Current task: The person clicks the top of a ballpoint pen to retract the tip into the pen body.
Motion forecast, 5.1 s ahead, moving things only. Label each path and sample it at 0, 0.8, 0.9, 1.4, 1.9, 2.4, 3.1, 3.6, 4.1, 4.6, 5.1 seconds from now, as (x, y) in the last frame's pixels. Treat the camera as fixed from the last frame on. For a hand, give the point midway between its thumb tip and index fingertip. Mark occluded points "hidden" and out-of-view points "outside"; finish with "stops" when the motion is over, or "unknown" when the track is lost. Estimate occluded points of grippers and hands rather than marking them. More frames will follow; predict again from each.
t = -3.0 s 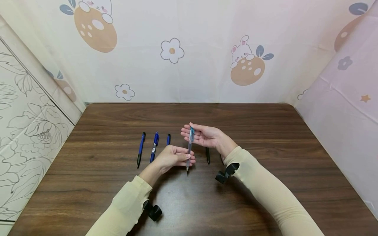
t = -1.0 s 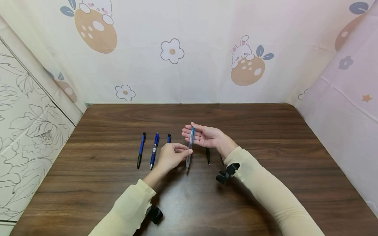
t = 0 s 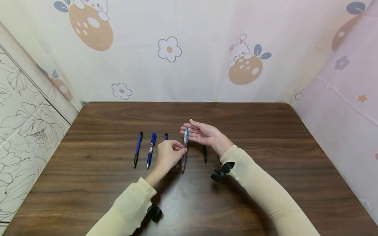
left hand: (190, 150) (183, 153) (183, 152) (185, 149) (195, 147) (205, 146) (212, 147) (212, 147) (206, 148) (207, 145) (209, 145)
right hand: (193, 122) (205, 123) (207, 123) (213, 123) (217, 125) (219, 129) (220, 130) (218, 130) (217, 129) (213, 128) (210, 128)

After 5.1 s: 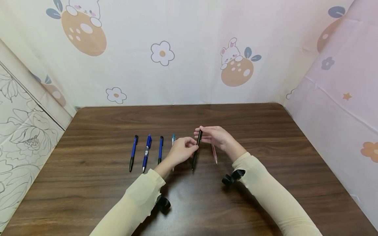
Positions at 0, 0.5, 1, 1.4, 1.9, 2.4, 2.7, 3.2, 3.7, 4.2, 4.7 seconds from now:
right hand: (204, 129) (202, 128) (201, 127) (201, 128) (198, 125) (194, 127) (193, 126) (193, 126) stops

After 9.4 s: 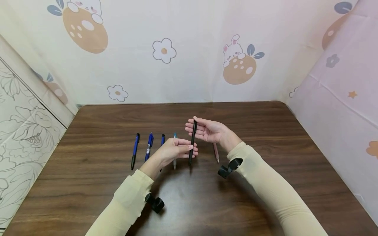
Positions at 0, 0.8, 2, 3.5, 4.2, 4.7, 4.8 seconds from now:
black pen: (193, 144) (192, 147) (187, 150) stops
left hand: (200, 147) (199, 146) (194, 150) (194, 149) (208, 145) (223, 145) (224, 144)
right hand: (197, 119) (197, 121) (204, 121) (211, 122) (224, 128) (228, 127) (228, 127)

